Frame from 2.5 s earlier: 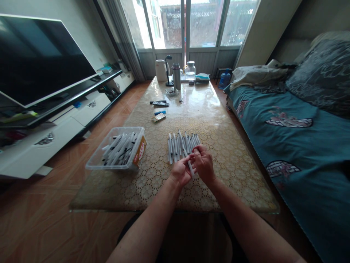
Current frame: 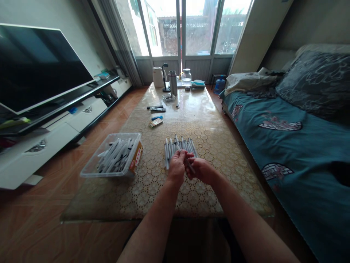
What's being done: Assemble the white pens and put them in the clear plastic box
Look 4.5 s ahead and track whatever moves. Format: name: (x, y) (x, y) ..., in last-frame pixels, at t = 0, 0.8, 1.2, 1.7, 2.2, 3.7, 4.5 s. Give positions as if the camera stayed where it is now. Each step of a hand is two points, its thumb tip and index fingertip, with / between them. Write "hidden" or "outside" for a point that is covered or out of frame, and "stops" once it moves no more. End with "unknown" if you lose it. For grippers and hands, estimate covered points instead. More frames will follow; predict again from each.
white pen: (189, 165) (182, 160) (181, 162) (185, 166) (185, 161) (179, 165) (172, 153)
left hand: (185, 150)/(186, 154) (181, 151)/(183, 156) (179, 153)/(181, 158) (186, 152)/(187, 158) (183, 151)/(185, 158) (187, 160)/(188, 160) (177, 151)/(178, 153)
right hand: (190, 166)/(187, 165) (181, 161)/(183, 165) (181, 163)/(184, 168) (186, 164)/(188, 167) (182, 164)/(184, 167) (192, 155)/(194, 160) (185, 159)/(186, 157)

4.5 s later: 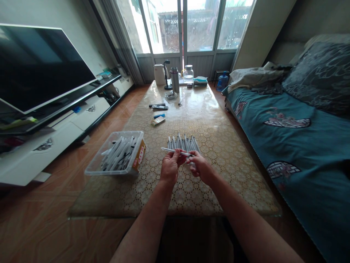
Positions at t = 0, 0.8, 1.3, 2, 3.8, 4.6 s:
white pen: (176, 151) (173, 151) (172, 152) (153, 154) (180, 171) (122, 142)
left hand: (180, 149)/(181, 151) (177, 148)/(177, 151) (177, 148)/(177, 151) (159, 152)/(156, 150) (181, 160)/(180, 159) (127, 142)/(125, 135)
right hand: (189, 157)/(190, 155) (190, 152)/(190, 157) (189, 159)/(191, 154) (194, 155)/(198, 158) (201, 155)/(196, 153) (204, 158)/(202, 155)

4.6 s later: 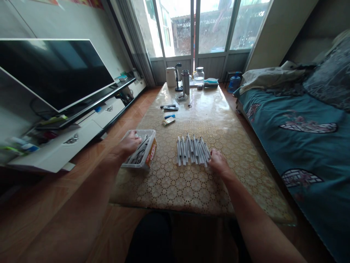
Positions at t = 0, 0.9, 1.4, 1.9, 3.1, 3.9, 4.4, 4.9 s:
white pen: (207, 150) (207, 150) (205, 150) (204, 158) (193, 153) (192, 155) (196, 157) (193, 159)
left hand: (142, 139)/(140, 133) (156, 144)/(141, 139) (148, 139)/(142, 135) (148, 133)/(138, 126) (191, 148)/(194, 153) (191, 147)/(192, 154) (194, 148)/(195, 153) (191, 149)/(192, 154)
right hand: (213, 159)/(210, 156) (208, 160)/(205, 153) (207, 160)/(204, 153) (204, 159)/(200, 155) (191, 155)/(189, 157) (189, 157)/(192, 161) (194, 155)/(194, 161) unknown

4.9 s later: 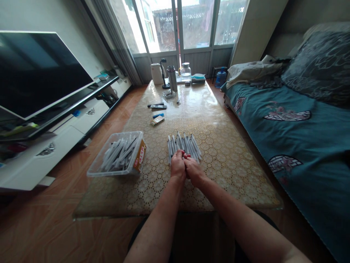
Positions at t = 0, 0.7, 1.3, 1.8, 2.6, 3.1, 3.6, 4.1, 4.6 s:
white pen: (184, 158) (182, 162) (176, 150) (175, 150) (175, 150) (173, 150) (172, 150) (168, 149) (155, 153)
thin pen refill: hidden hidden hidden hidden hidden hidden hidden (183, 154) (187, 161)
left hand: (181, 148)/(183, 153) (189, 156)/(190, 152) (181, 149)/(180, 150) (181, 149)/(179, 151) (181, 148)/(179, 151) (180, 148)/(178, 151) (179, 148)/(177, 150) (174, 146)/(173, 149) (161, 151)/(160, 149)

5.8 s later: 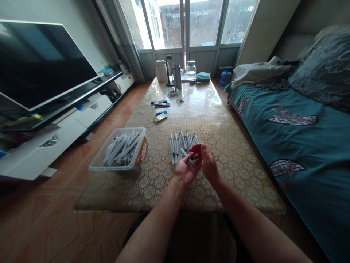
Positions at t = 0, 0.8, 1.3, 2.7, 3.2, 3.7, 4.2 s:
white pen: (189, 160) (141, 142) (121, 140) hidden hidden hidden hidden
white pen: (197, 140) (200, 144) (206, 146) (185, 159) (184, 158) stops
left hand: (191, 155)/(193, 154) (152, 149)/(151, 146) (123, 146)/(123, 143) (184, 148)/(184, 153) (183, 147)/(183, 153) (182, 147)/(183, 151) (189, 156)/(191, 152)
right hand: (204, 145)/(195, 148) (207, 155)/(204, 155) (211, 157)/(209, 156) (181, 159)/(185, 164) (181, 159)/(186, 163) (187, 159)/(186, 163) (197, 150)/(200, 153)

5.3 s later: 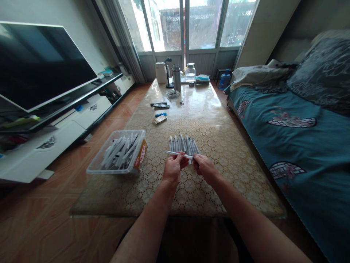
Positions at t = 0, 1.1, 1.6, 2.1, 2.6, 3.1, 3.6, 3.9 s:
white pen: (179, 154) (177, 154) (177, 154) (176, 153) (170, 153) (159, 156) (184, 162) (189, 166)
left hand: (184, 152)/(183, 154) (182, 151)/(180, 154) (182, 151)/(180, 154) (180, 150)/(179, 153) (170, 149)/(171, 151) (161, 153)/(161, 151) (184, 154)/(185, 155) (191, 160)/(193, 159)
right hand: (193, 154)/(194, 162) (192, 153)/(192, 160) (191, 154)/(191, 162) (189, 157)/(189, 161) (193, 163)/(189, 166) (198, 162)/(205, 165) (191, 163)/(192, 164) (198, 160)/(195, 154)

